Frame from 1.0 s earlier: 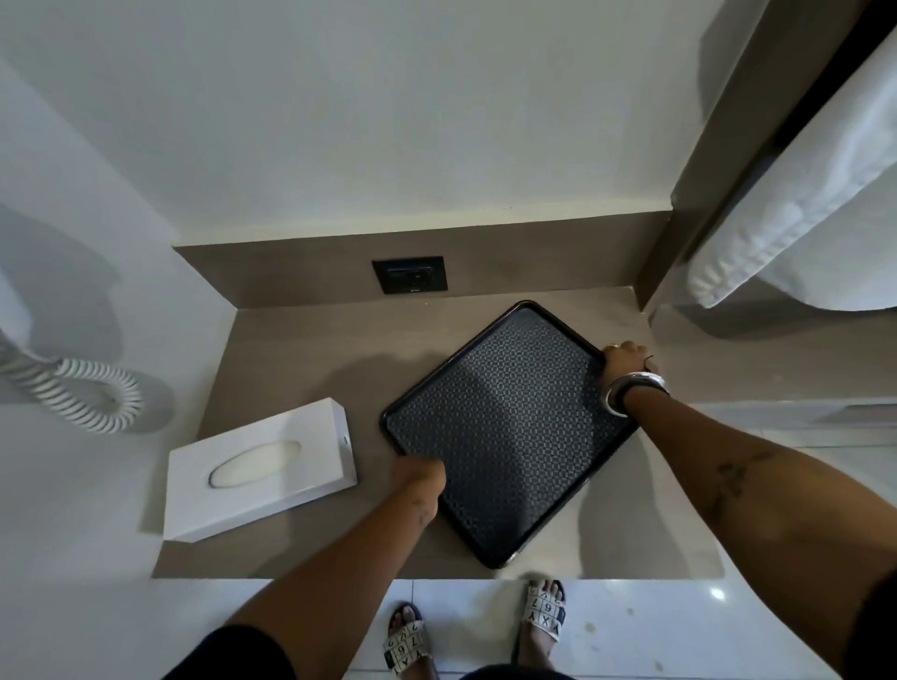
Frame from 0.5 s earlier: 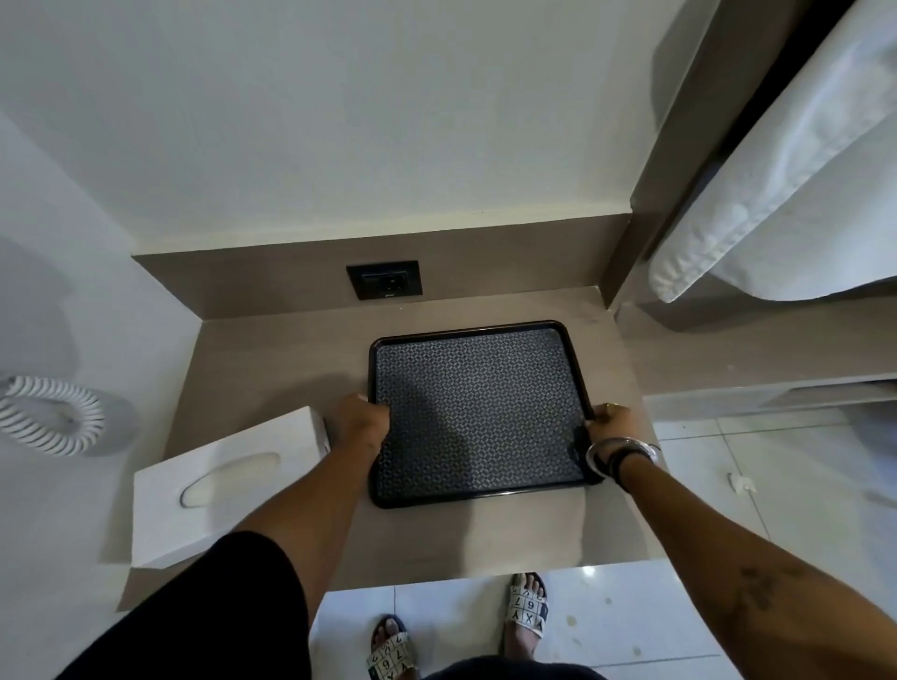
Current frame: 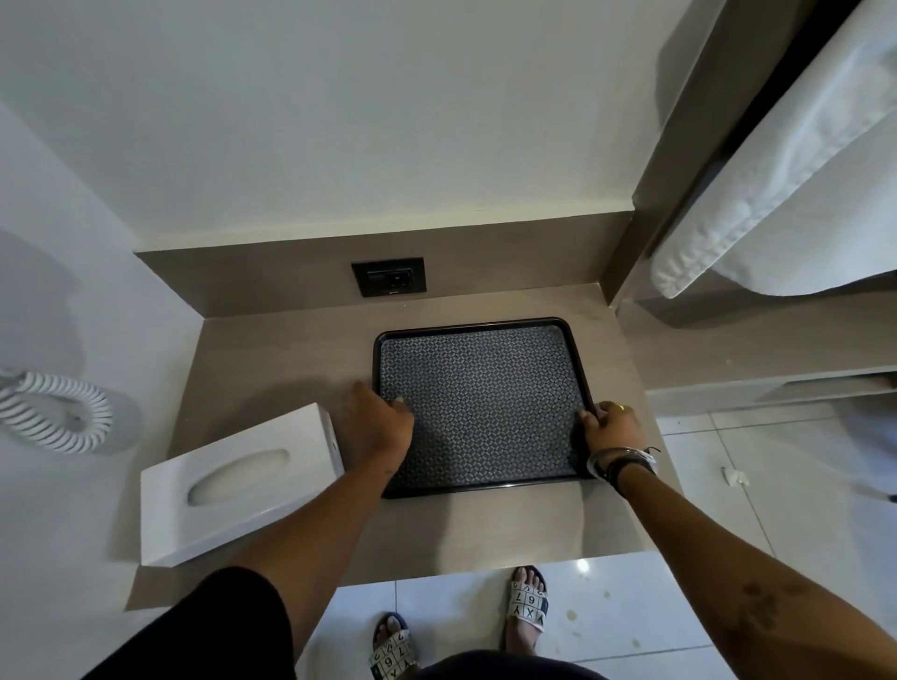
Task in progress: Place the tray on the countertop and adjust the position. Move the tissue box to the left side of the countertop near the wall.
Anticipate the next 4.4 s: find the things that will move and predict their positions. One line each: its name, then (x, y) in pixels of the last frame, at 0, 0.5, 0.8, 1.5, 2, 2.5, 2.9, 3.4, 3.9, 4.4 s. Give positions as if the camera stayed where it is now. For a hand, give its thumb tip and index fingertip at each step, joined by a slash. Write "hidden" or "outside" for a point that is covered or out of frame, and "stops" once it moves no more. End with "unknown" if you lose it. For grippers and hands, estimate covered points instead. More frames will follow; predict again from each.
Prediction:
black textured tray: (482, 407) (485, 404) (485, 397) (479, 359) stops
white tissue box: (240, 482) (240, 482) (240, 482) (240, 482) (240, 482) (250, 477) (228, 437) (216, 392) (207, 390) (205, 379)
left hand: (400, 400)/(364, 392) (468, 532)/(438, 477) (469, 530)/(435, 474) (464, 481)/(434, 437) (370, 458)/(340, 393) (244, 538)/(243, 429) (266, 463)/(197, 403) (260, 398)/(182, 374) (266, 420)/(220, 375) (263, 417)/(220, 375)
right hand: (584, 412)/(596, 418) (493, 520)/(516, 470) (487, 522)/(514, 471) (482, 461)/(507, 418) (396, 523)/(410, 463) (328, 546)/(359, 481) (333, 544)/(362, 480) (342, 538)/(362, 478) (341, 538)/(363, 479) (333, 542)/(362, 479)

